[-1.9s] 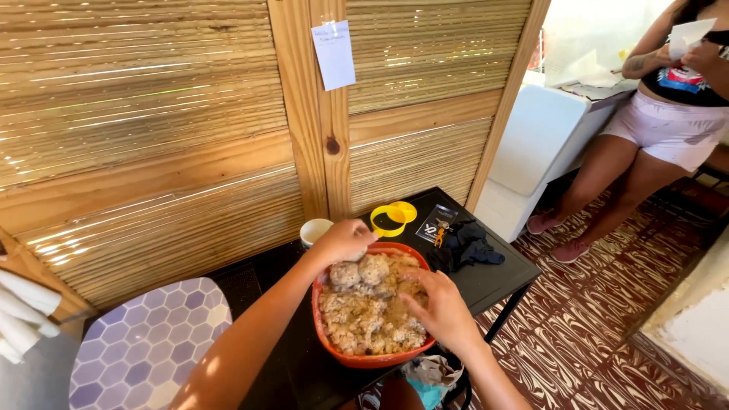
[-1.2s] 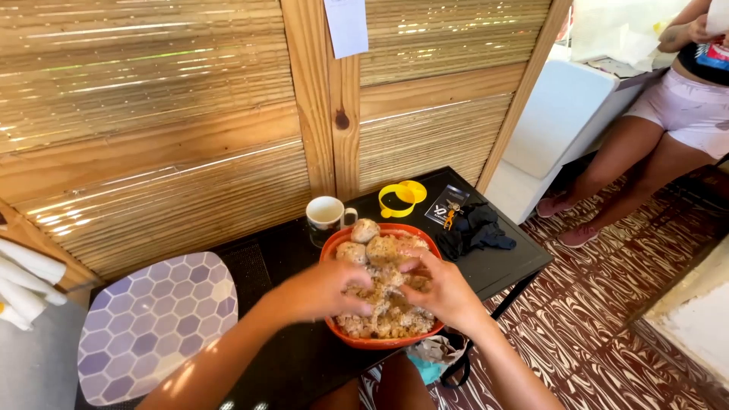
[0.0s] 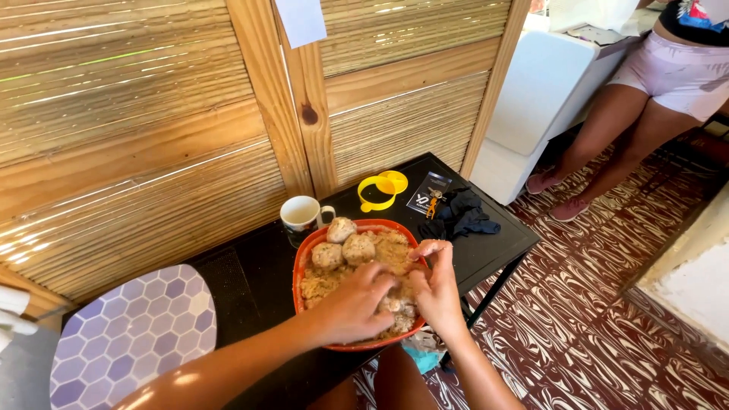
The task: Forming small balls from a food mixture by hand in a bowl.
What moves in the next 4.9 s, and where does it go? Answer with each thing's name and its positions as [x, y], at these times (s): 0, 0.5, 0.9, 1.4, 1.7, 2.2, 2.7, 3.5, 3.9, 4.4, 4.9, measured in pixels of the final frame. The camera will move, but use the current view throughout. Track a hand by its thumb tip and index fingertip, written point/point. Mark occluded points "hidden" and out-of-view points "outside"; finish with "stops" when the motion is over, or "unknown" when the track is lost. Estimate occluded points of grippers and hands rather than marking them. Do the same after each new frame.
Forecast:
beige food mixture ball: [390, 303] [387, 297] [365, 270] [380, 257] [379, 263] [327, 243] [342, 250] [376, 234] [360, 245] [337, 261] [346, 253]
left hand: [390, 312]/[397, 284] [387, 301]/[388, 296] [374, 263]/[373, 244] [377, 257]/[386, 249] [380, 265]/[387, 225] [312, 216]/[345, 221] [297, 222]/[354, 220] [348, 249]/[342, 246] [329, 228]/[358, 225] [305, 233]/[364, 214] [332, 221]/[344, 228]
right hand: [418, 276]/[419, 256] [427, 289]/[401, 256] [427, 264]/[415, 251] [389, 223]/[356, 234] [390, 229]/[368, 230] [334, 262]/[327, 210] [379, 231]/[375, 203] [413, 198]/[365, 217] [306, 289]/[321, 218] [352, 232]/[347, 206] [378, 219]/[362, 193]

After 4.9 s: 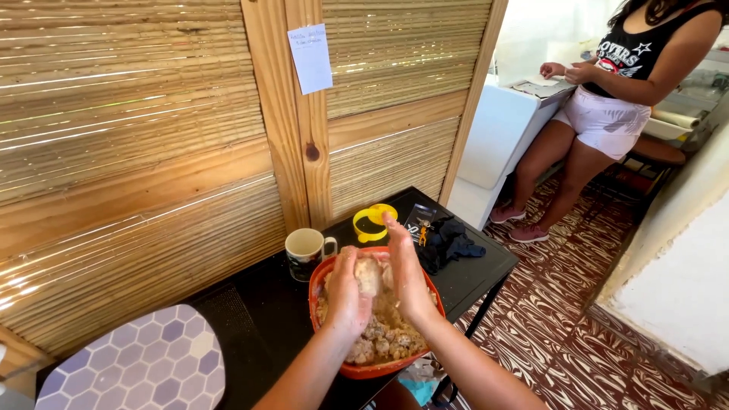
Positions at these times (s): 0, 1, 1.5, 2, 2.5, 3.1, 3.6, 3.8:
beige food mixture ball: [367, 276] [400, 272] [402, 273] [399, 292] hidden hidden hidden hidden
left hand: [353, 247]/[363, 253] [401, 298]/[385, 270] [401, 301]/[393, 266] [412, 303]/[407, 288] [341, 257]/[357, 255] [381, 265]/[398, 254] [351, 263]/[363, 243] [367, 278]/[363, 249]
right hand: [406, 239]/[383, 219] [395, 249]/[394, 231] [414, 252]/[394, 239] [403, 251]/[385, 260] [348, 356]/[351, 268] [395, 247]/[359, 253] [375, 265]/[359, 272] [377, 299]/[347, 261]

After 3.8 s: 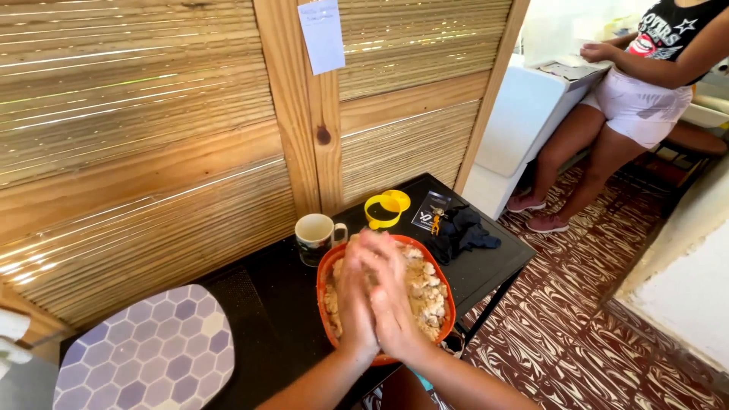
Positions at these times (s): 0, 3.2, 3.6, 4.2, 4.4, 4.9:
beige food mixture ball: hidden hidden hidden [377, 288] [389, 288] [377, 272]
left hand: [372, 270]/[369, 239] [380, 341]/[379, 336] [398, 333]/[373, 349] [375, 265]/[380, 278] [388, 261]/[393, 271] [364, 249]/[385, 260]
right hand: [380, 294]/[351, 253] [386, 367]/[429, 359] [392, 327]/[403, 331] [401, 306]/[389, 294] [404, 299]/[402, 292] [377, 303]/[374, 285]

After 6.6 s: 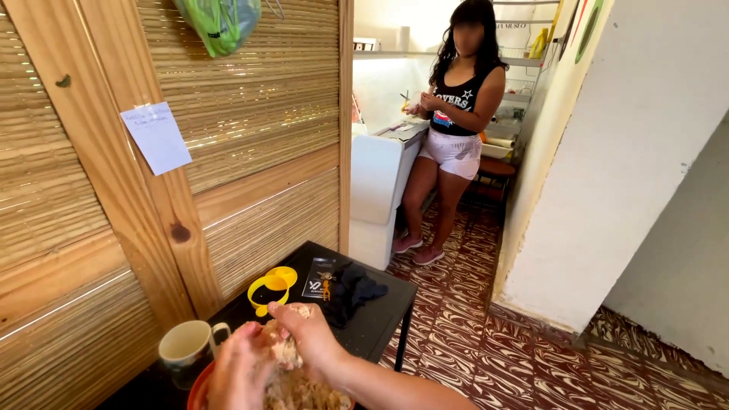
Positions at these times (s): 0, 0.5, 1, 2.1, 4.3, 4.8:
beige food mixture ball: [285, 345] [268, 365] [250, 385] hidden [313, 356] [275, 360]
left hand: [251, 345]/[253, 326] [274, 361]/[259, 344] [227, 337]/[238, 379] unknown
right hand: [267, 307]/[278, 331] outside/[225, 356] [305, 337]/[274, 326] [231, 378]/[231, 339] [314, 323]/[296, 336] [265, 366]/[273, 315]

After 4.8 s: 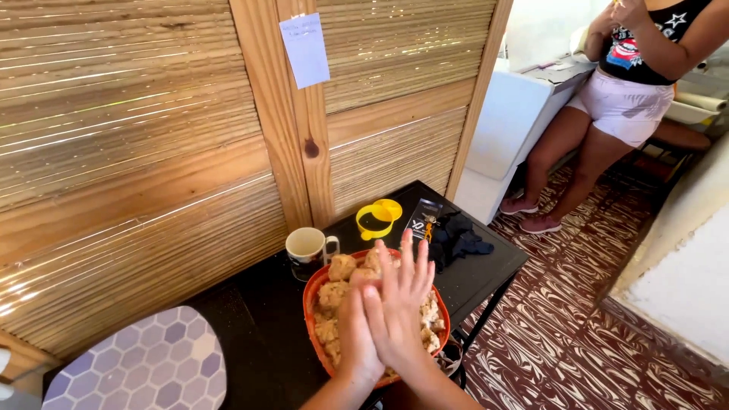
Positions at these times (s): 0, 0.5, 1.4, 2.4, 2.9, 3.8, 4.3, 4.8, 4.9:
beige food mixture ball: [375, 282] [338, 273] [399, 276] stops
loose clump of food mixture: hidden hidden hidden hidden hidden [359, 293] [373, 329] [371, 339] [368, 340]
left hand: [343, 275]/[377, 290] [351, 275]/[343, 249] [410, 282]/[414, 263] [358, 348]/[370, 330] unknown
right hand: [373, 287]/[387, 244] [408, 294]/[397, 278] [434, 354]/[426, 325] [383, 324]/[374, 318] [416, 295]/[404, 283] [404, 302]/[394, 293] [419, 293]/[414, 288] [416, 292]/[406, 273] [415, 292]/[405, 272]

